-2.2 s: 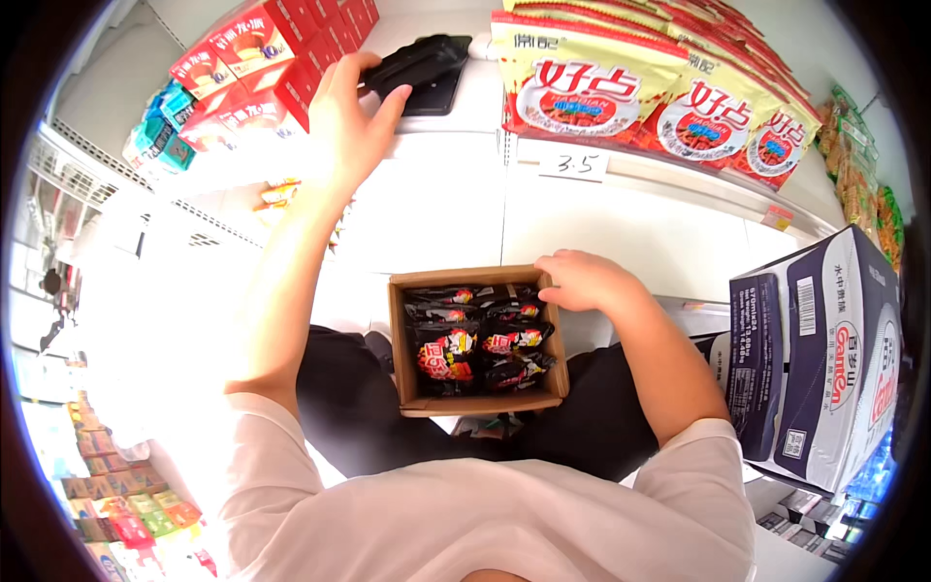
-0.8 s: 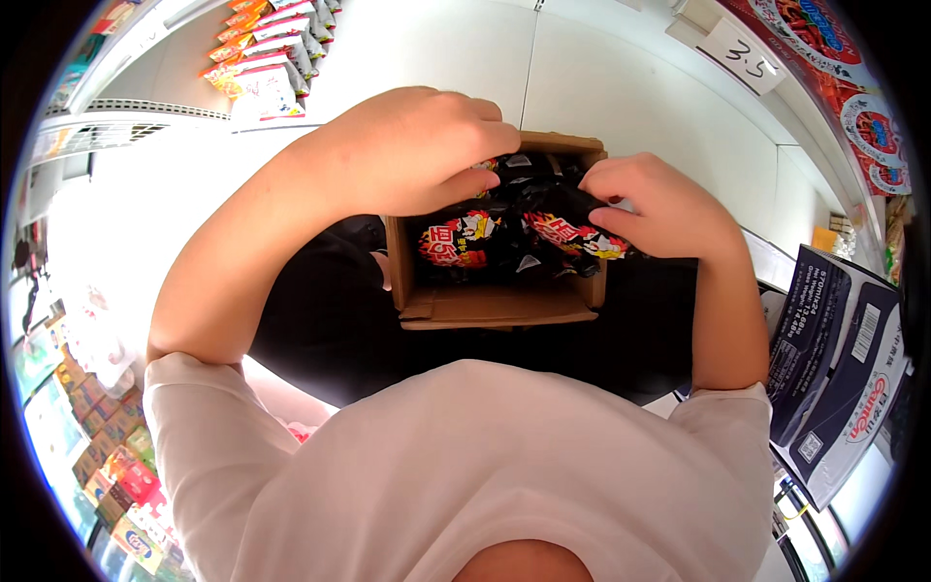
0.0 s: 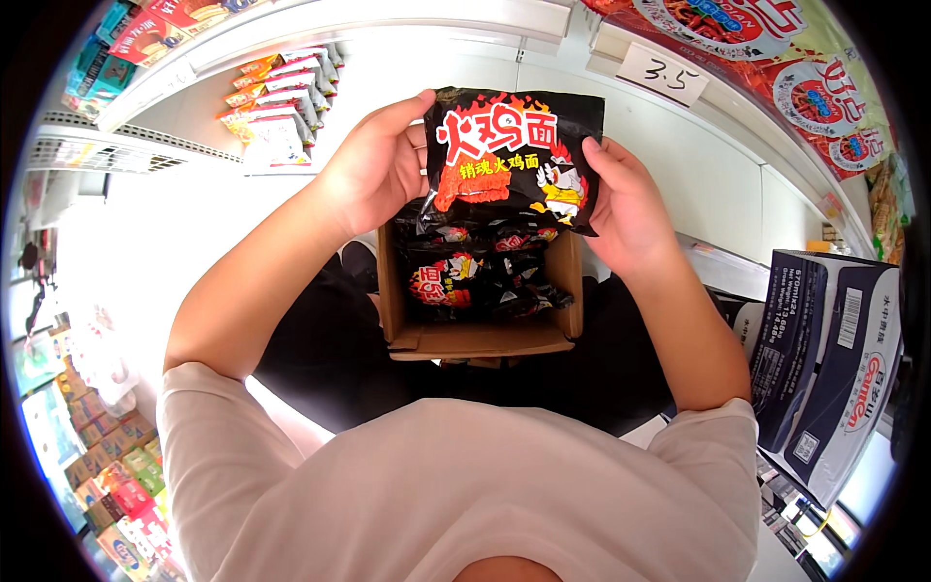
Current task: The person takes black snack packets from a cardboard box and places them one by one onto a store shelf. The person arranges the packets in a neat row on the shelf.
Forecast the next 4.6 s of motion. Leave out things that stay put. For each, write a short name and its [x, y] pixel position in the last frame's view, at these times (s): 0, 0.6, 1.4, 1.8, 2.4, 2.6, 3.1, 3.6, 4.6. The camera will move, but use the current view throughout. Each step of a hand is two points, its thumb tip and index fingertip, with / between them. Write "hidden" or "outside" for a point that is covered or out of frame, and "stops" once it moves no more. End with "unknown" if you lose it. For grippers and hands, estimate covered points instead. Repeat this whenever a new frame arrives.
open cardboard box: [480, 276] [480, 276] [480, 276] [480, 276] [480, 276] [480, 276] [480, 276] [480, 276] [468, 256]
black noodle snack packet: [514, 160] [510, 150] [511, 139] [512, 144] [516, 143] [531, 140] [511, 199] [499, 139] [603, 87]
left hand: [426, 91]/[466, 114] [433, 99]/[444, 128] [428, 80]/[427, 116] [425, 96]/[431, 131] [434, 108]/[423, 135] [442, 128]/[431, 121] [478, 242]/[500, 179] [484, 171]/[481, 145] [407, 223]/[409, 193]
right hand: [586, 138]/[564, 147] [583, 143]/[573, 163] [592, 133]/[595, 168] [597, 130]/[604, 164] [596, 122]/[600, 153] [603, 114]/[603, 145] [559, 156]/[563, 179] [516, 182]/[511, 146] [603, 106]/[613, 98]

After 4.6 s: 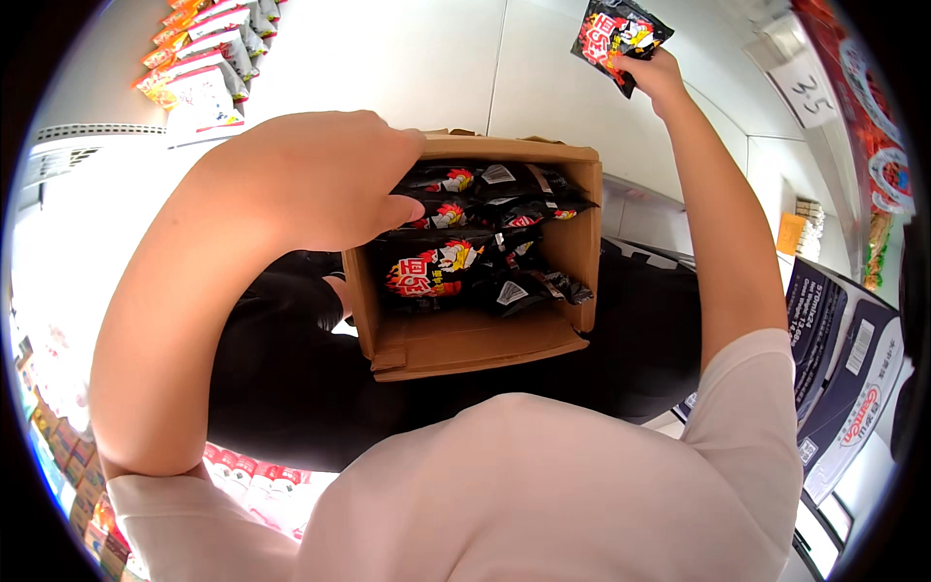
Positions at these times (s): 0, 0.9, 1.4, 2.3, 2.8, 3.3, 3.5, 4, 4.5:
open cardboard box: [474, 250] [444, 223] [446, 220] [465, 261] [487, 272] [479, 261] [476, 260] [488, 285] [497, 311]
black noodle snack packet: [618, 38] outside outside [561, 7] stops
black noodle snack packet: hidden hidden hidden hidden [535, 221] [512, 218] [502, 213] [604, 218] [558, 140]
left hand: [387, 207]/[384, 159] [352, 191]/[364, 142] [361, 195]/[372, 143] [412, 179]/[411, 146] [475, 213]/[470, 198] [440, 236]/[443, 213] [433, 239]/[429, 223] [441, 191]/[436, 160] [472, 22]/[539, 68]
right hand: [611, 58]/[620, 50] [560, 14]/[570, 7] [569, 6]/[564, 5] [581, 22]/[574, 30] [590, 159]/[588, 145] [522, 222]/[520, 209] [515, 207]/[517, 208] [613, 189]/[613, 182] [652, 103]/[613, 87]

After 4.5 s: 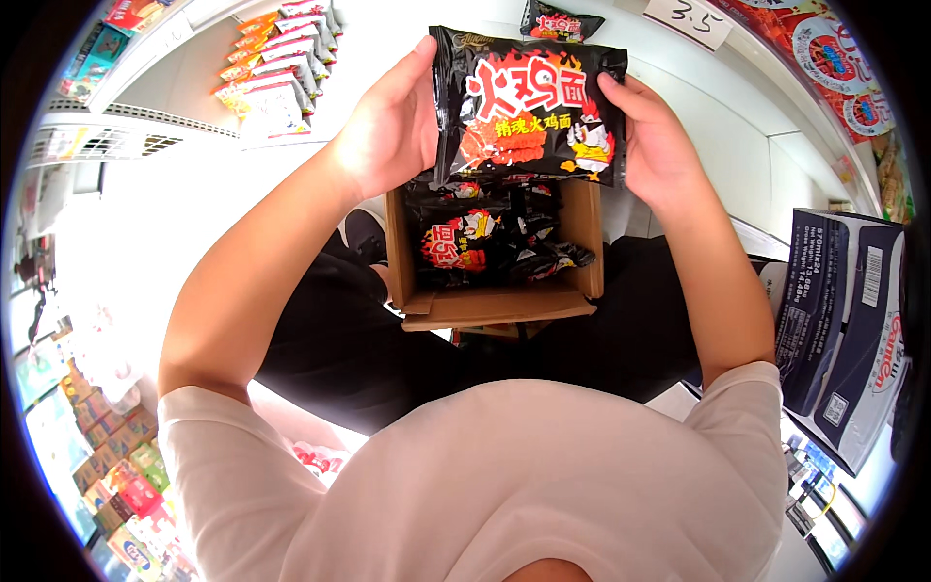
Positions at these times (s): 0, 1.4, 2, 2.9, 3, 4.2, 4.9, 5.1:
open cardboard box: [495, 237] [495, 237] [495, 237] [495, 237] [495, 237] [483, 209] [476, 203] [474, 192]
black noodle snack packet: [527, 109] [500, 125] [523, 97] [516, 161] [514, 166] [572, 61] [560, 42] [555, 42]
left hand: [447, 38]/[506, 64] [414, 53]/[444, 75] [487, 116]/[483, 98] [478, 187]/[493, 156] [480, 188]/[492, 158] [416, 162]/[429, 155] [423, 183]/[437, 170] [439, 179]/[447, 159]
right hand: [601, 77]/[575, 74] [592, 69]/[555, 73] [591, 71]/[560, 69] [548, 193]/[537, 144] [548, 193]/[540, 148] [575, 58]/[584, 44] [578, 30]/[579, 13] [580, 24]/[578, 7]

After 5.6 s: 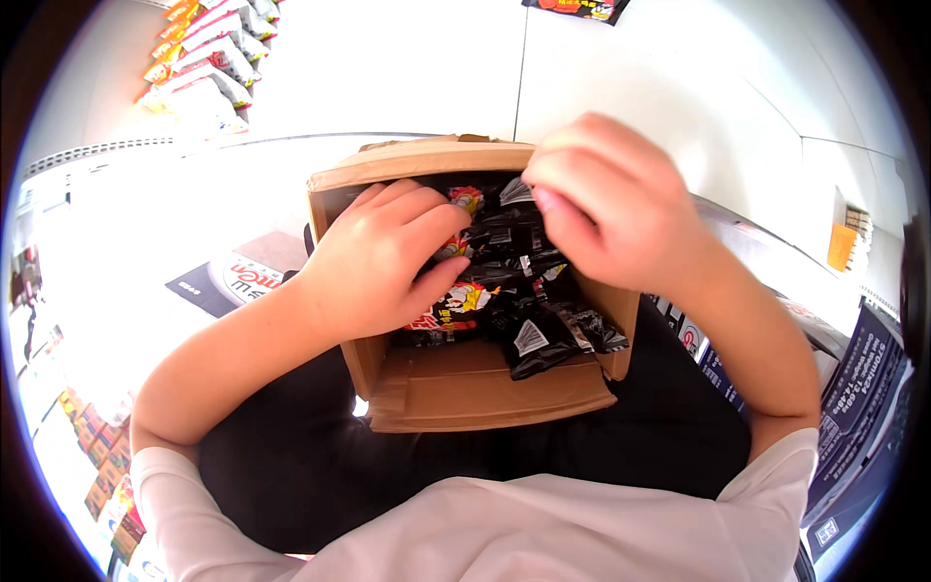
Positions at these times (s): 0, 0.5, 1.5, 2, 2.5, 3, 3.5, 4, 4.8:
open cardboard box: [477, 285] [491, 292] [508, 318] [508, 318] [508, 318] [492, 289] [485, 284] stops
black noodle snack packet: [487, 199] [518, 204] [569, 196] [553, 188] [552, 145] [655, 26] [569, 11] [580, 19] [590, 12]
left hand: [445, 259]/[463, 221] [485, 232]/[485, 192] [495, 115]/[521, 104] [426, 69]/[497, 104] [516, 184]/[510, 128] [442, 194]/[447, 141] [440, 197]/[450, 156] [441, 205]/[454, 154] [439, 229]/[457, 214]
right hand: [546, 186]/[545, 178] [572, 205]/[578, 206] [665, 136]/[627, 130] [667, 116]/[624, 110] [626, 172]/[593, 107] [658, 36]/[659, 31] [573, 23]/[584, 20] [586, 50]/[605, 49] [620, 54]/[604, 56]

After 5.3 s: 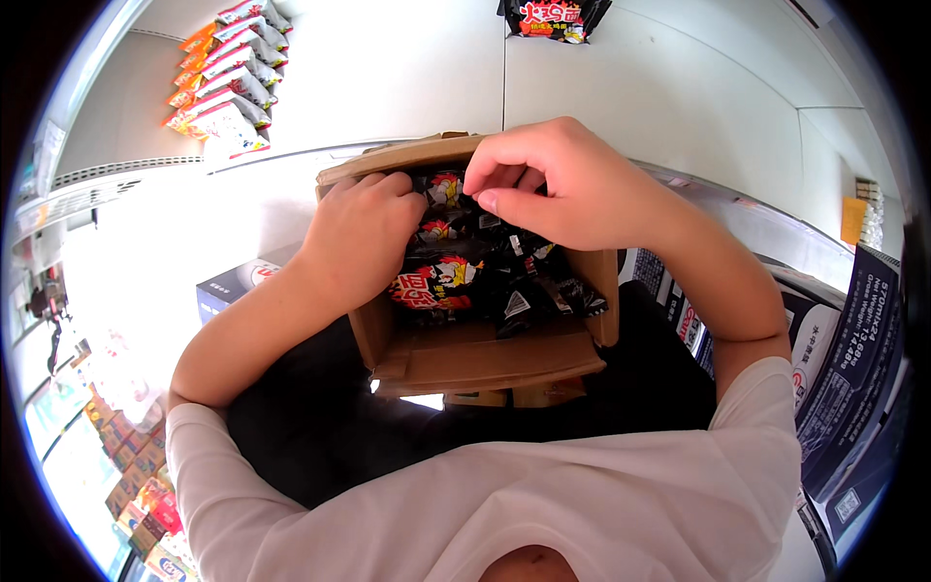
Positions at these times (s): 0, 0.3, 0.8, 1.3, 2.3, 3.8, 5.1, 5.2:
black noodle snack packet: [451, 192] [469, 229] [444, 79] [472, 122] [455, 107] [553, 34] [554, 17] [554, 17]
black noodle snack packet: hidden hidden [443, 260] [443, 260] [443, 260] [443, 260] [460, 260] [464, 257]
left hand: [403, 226]/[408, 216] [420, 216]/[422, 204] [359, 118]/[392, 76] [392, 111]/[422, 112] [342, 64]/[398, 27] [395, 185]/[415, 179] [423, 269]/[432, 251] [425, 265]/[435, 244]
right hand: [492, 201]/[479, 190] [472, 228]/[474, 206] [534, 77]/[507, 64] [513, 117]/[494, 82] [517, 120]/[497, 77] [570, 47]/[588, 51] [486, 288]/[493, 257] [479, 280]/[486, 260]

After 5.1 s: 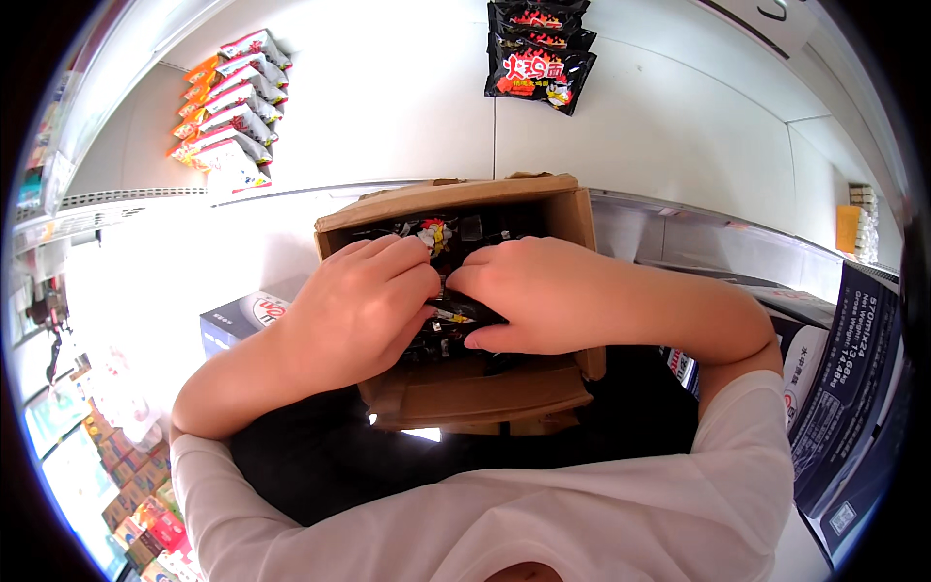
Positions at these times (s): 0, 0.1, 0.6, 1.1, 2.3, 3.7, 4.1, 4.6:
black noodle snack packet: [451, 303] [454, 301] [438, 112] [435, 184] [539, 97] [543, 86] stops
left hand: [415, 312]/[423, 297] [416, 310]/[424, 292] [347, 181]/[343, 131] [407, 213]/[407, 184] [420, 265]/[431, 250] [431, 276]/[435, 267] [426, 278]/[438, 239] [421, 274]/[415, 260]
right hand: [474, 330]/[481, 300] [467, 323]/[474, 303] [513, 104]/[488, 108] [465, 213]/[452, 160] [549, 104]/[559, 93] [528, 151]/[515, 121] [536, 115]/[533, 108] [481, 270]/[476, 252]

